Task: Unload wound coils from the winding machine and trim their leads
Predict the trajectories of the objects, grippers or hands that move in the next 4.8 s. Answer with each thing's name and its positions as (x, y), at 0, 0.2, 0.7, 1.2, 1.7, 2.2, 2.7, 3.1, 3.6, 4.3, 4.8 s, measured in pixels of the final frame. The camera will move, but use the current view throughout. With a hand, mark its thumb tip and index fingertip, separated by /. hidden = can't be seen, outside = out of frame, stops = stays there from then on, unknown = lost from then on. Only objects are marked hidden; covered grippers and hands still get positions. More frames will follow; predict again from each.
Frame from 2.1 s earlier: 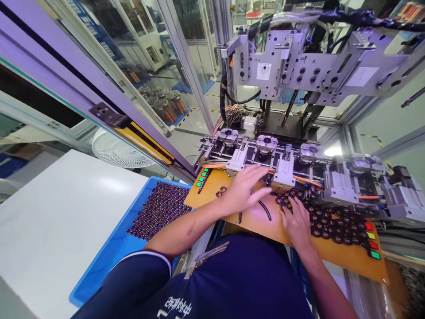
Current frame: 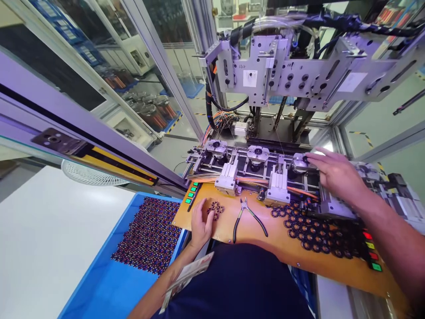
black ring-shaped stator core: hidden hidden hidden hidden (281, 251) (270, 243) (345, 191) (372, 165) (363, 165) stops
left hand: (211, 210)/(206, 199) (211, 210)/(205, 199) (208, 216)/(202, 204) (225, 228)/(224, 237) (282, 263)/(287, 249) (272, 257)/(277, 237) (238, 220)/(239, 209) (215, 217)/(211, 209) (216, 215)/(213, 209) (212, 214)/(210, 210) (206, 217)/(204, 213)
right hand: (316, 168)/(304, 163) (314, 169)/(303, 164) (324, 176)/(312, 167) (298, 245)/(296, 240) (285, 260)/(280, 258) (274, 248)/(268, 247) (343, 201)/(342, 196) (377, 165)/(370, 166) (370, 169)/(361, 168) (381, 183)/(361, 172) (392, 182)/(369, 169)

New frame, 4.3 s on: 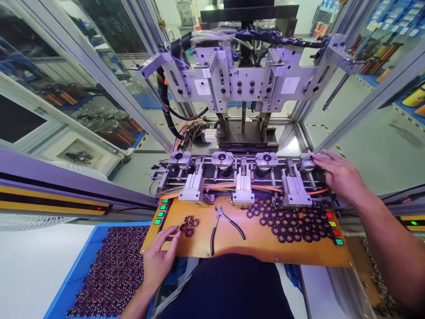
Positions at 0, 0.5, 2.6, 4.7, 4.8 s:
red wound coil: hidden hidden (179, 232) outside outside
left hand: (179, 234)/(178, 229) (173, 238)/(173, 234) (183, 236)/(178, 222) outside outside

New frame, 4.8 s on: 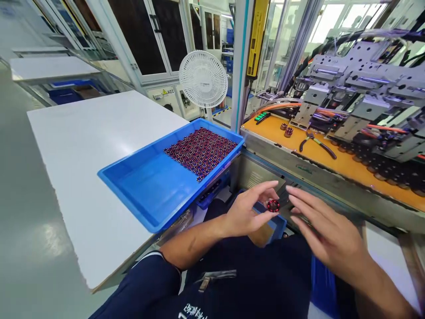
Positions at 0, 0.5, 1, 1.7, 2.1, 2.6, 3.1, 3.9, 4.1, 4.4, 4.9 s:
red wound coil: (273, 206) (277, 235) (292, 219) (296, 216) (295, 224) (294, 225) (297, 230) (301, 231) stops
left hand: (278, 214)/(280, 182) (280, 250)/(277, 208) (298, 235)/(294, 197) (298, 227)/(302, 209) (299, 237)/(306, 222) (298, 239)/(302, 222) (302, 241)/(304, 225) (305, 245)/(307, 226) (306, 247)/(309, 227) (306, 248)/(311, 228) (308, 251)/(313, 225)
right hand: (301, 219)/(292, 201) (296, 288)/(293, 285) (303, 226)/(300, 237) (313, 223)/(311, 230) (301, 220)/(303, 231) (301, 229)/(304, 243) (306, 227)/(311, 241) (309, 219)/(316, 231) (312, 226)/(313, 235) (309, 230)/(311, 243) (312, 233)/(315, 248)

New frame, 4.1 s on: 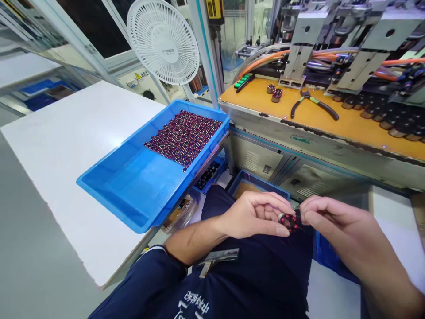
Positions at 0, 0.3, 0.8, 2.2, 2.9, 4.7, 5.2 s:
red wound coil: (288, 222) (289, 224) (287, 222) (284, 223) (286, 221) (298, 235) (289, 229)
left hand: (290, 243)/(295, 217) (290, 243)/(298, 218) (291, 250)/(300, 215) (286, 243)/(293, 222) (291, 255)/(298, 221) (288, 236)/(299, 228) (274, 218)/(285, 214)
right hand: (300, 214)/(303, 222) (297, 219)/(300, 233) (300, 222)/(305, 238) (312, 236)/(305, 233) (300, 225)/(295, 225) unknown

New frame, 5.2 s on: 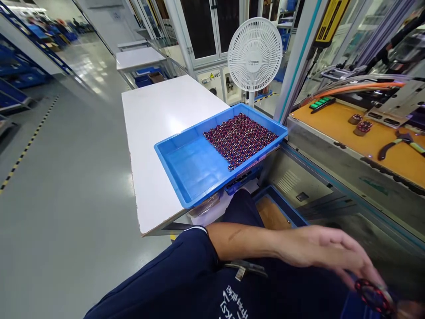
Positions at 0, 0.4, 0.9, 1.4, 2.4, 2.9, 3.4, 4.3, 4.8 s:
red wound coil: (373, 297) (374, 273) (384, 281) (380, 275) (391, 275) (392, 265) (393, 255) (389, 260) (383, 255)
left hand: (358, 274)/(362, 272) (367, 295)/(352, 266) (391, 297)/(372, 274) (390, 302)/(378, 263) (386, 298)/(396, 268) unknown

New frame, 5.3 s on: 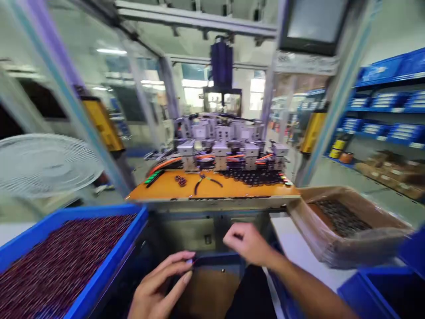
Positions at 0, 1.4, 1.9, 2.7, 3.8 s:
red wound coil: (191, 261) (171, 254) (177, 257) (179, 257) (176, 268)
cutting pliers with black and green handles: (205, 182) (221, 264) (217, 276) (214, 278) (223, 278)
left hand: (192, 275)/(196, 267) (172, 262)/(176, 259) (179, 266)/(182, 263) (180, 266)/(183, 261) (182, 277)/(167, 273)
right hand: (227, 238)/(228, 248) (223, 290)/(215, 264) (220, 313)/(214, 273) (216, 307)/(209, 275) (230, 312)/(218, 279)

